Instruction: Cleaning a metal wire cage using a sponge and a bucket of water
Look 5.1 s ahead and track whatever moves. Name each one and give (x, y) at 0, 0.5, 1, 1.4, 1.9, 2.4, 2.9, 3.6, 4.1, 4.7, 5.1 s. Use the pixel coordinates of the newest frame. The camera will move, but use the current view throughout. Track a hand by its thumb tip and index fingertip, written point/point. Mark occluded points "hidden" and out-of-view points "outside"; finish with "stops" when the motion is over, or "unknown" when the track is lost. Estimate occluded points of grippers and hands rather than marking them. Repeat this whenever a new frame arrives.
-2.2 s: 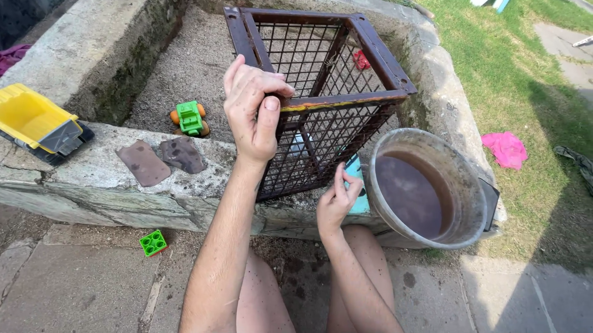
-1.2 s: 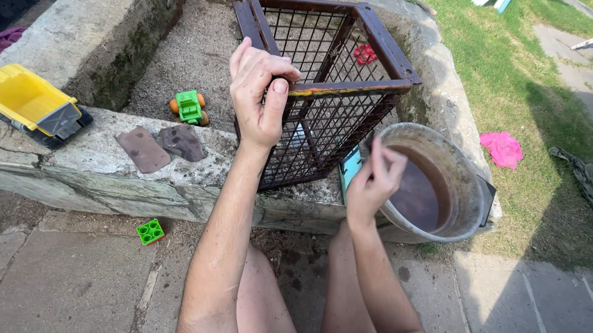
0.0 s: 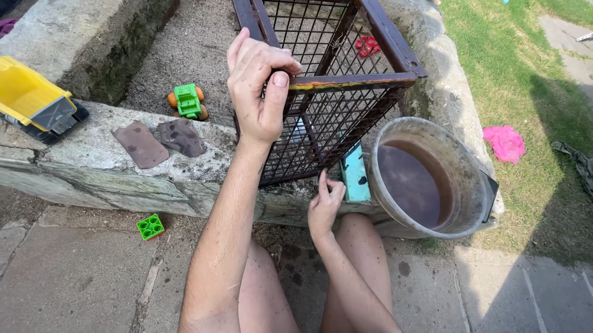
brown metal wire cage: (324, 87) (324, 87) (323, 87) (323, 90) (318, 88) (312, 91) (311, 90) (310, 89) (307, 92) (300, 95) (301, 97)
small dark scouring sponge: (327, 180) (349, 158) (357, 173) (339, 156) (344, 166) (311, 186) (299, 189) (303, 185) (306, 184) (301, 190) (284, 189)
right hand: (326, 196)/(325, 169) (349, 164)/(351, 149) (351, 170)/(354, 156) (340, 158)/(338, 147) (341, 173)/(344, 160) (316, 194)/(307, 175) (304, 199)/(294, 177) (305, 190)/(296, 172) (311, 199)/(297, 174) (307, 192)/(295, 181) (285, 188)/(275, 180)

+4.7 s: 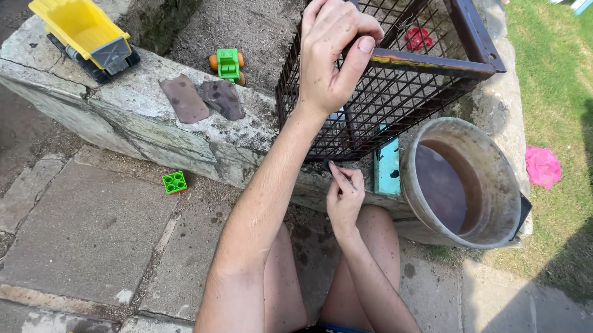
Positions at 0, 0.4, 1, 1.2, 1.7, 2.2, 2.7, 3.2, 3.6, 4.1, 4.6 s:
brown metal wire cage: (383, 68) (382, 71) (382, 71) (380, 71) (384, 71) (386, 70) (381, 70) (379, 68) (381, 69) (392, 66) (407, 67)
small dark scouring sponge: (335, 173) (317, 169) (323, 167) (321, 167) (322, 161) (317, 170) (324, 175) (317, 170) (316, 169) (475, 118) (414, 82)
left hand: (368, 37)/(376, 45) (369, 40)/(378, 44) (370, 42)/(379, 46) (370, 42)/(378, 46) (370, 41)/(378, 45) (371, 40)/(376, 46) (373, 42)/(377, 49) (369, 40)/(376, 46) (370, 41)/(378, 46) (352, 50)/(382, 47) (361, 52)/(384, 48)
right hand: (339, 176)/(331, 163) (317, 168)/(310, 158) (325, 166)/(316, 156) (320, 166)/(312, 155) (319, 162)/(312, 154) (318, 168)/(308, 160) (322, 174)/(320, 164) (317, 166)/(311, 157) (315, 167)/(313, 159) (477, 112)/(501, 95) (419, 78)/(421, 69)

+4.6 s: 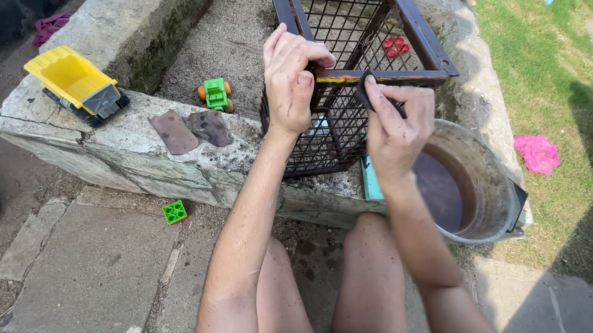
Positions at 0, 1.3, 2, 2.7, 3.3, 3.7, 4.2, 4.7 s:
small dark scouring sponge: (369, 92) (360, 79) (349, 85) (335, 84) (359, 81) (327, 76) (323, 78) (380, 78)
left hand: (303, 75)/(333, 67) (293, 52)/(324, 53) (299, 52)/(321, 53) (296, 54)/(321, 54) (292, 56)/(318, 53) (292, 55)/(319, 51) (293, 57)/(318, 50) (297, 59)/(317, 49)
right hand: (374, 88)/(371, 80) (358, 89)/(346, 87) (355, 90)/(341, 87) (338, 87)/(328, 83) (355, 84)/(353, 83) (326, 80)/(324, 79) (321, 80)/(317, 80) (377, 79)/(374, 83)

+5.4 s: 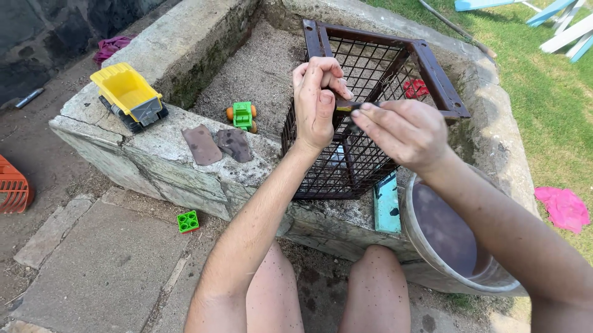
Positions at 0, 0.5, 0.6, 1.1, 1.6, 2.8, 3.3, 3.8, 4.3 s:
brown metal wire cage: (366, 109) (367, 108) (365, 109) (366, 108) (370, 106) (395, 114) (394, 110) (385, 110) (375, 111)
small dark scouring sponge: (359, 111) (351, 110) (350, 111) (354, 111) (347, 112) (472, 221) (450, 227) (472, 197) (349, 99)
left hand: (326, 95)/(342, 79) (327, 98)/(343, 76) (324, 98)/(341, 76) (326, 101)/(343, 78) (325, 99)/(340, 75) (335, 100)/(334, 79) (336, 93)/(333, 79) (325, 97)/(338, 86) (331, 90)/(344, 60)
right hand: (357, 112)/(354, 114) (349, 114)/(346, 113) (351, 114)/(346, 114) (354, 114)/(349, 116) (349, 113)/(347, 111) (477, 226)/(468, 217) (447, 229)/(445, 226) (459, 187)/(460, 186) (359, 103)/(343, 104)

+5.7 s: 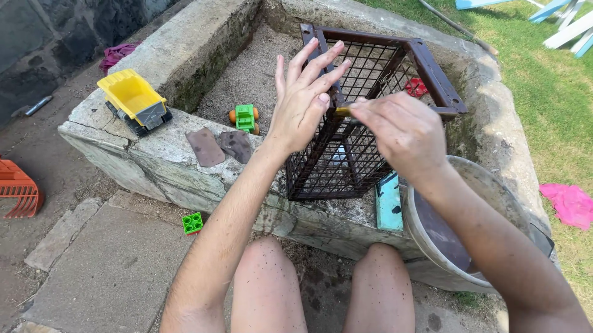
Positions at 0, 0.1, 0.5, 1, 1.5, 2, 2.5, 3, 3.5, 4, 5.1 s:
small dark scouring sponge: (358, 109) (392, 109) (363, 106) (389, 107) (453, 111) (369, 115) (359, 115) (371, 113) (357, 112) (344, 110) (358, 113)
left hand: (330, 93)/(352, 62) (327, 91)/(349, 59) (327, 93)/(351, 61) (325, 90)/(348, 59) (325, 91)/(354, 71) (327, 92)/(352, 72) (325, 92)/(352, 76) (323, 95)/(352, 76) (324, 91)/(352, 90) (322, 94)/(342, 98) (317, 97)/(337, 102)
right hand: (360, 108)/(350, 108) (399, 107)/(385, 105) (365, 114)/(356, 107) (387, 105)/(386, 99) (463, 121)/(449, 103) (360, 122)/(361, 116) (360, 118)/(351, 115) (372, 114)/(365, 112) (354, 115)/(352, 111) (343, 114)/(339, 112) (361, 116)/(351, 116)

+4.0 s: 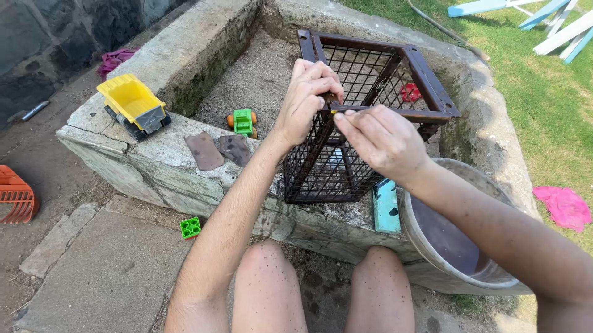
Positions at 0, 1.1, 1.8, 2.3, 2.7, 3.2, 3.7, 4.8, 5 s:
small dark scouring sponge: (344, 115) (356, 118) (418, 124) (445, 131) (451, 132) (458, 128) (493, 149) (451, 77) (418, 67)
left hand: (322, 100)/(341, 103) (317, 103)/(336, 107) (317, 103)/(335, 107) (319, 104)/(337, 107) (319, 105)/(338, 106) (320, 102)/(338, 106) (320, 102)/(340, 106) (315, 87)/(336, 100) (317, 90)/(336, 102)
right hand: (342, 119)/(338, 117) (360, 121)/(350, 121) (419, 127)/(412, 126) (453, 136)/(436, 136) (462, 136)/(442, 133) (473, 132)/(447, 126) (495, 125)/(484, 116) (436, 58)/(422, 55) (416, 62)/(402, 67)

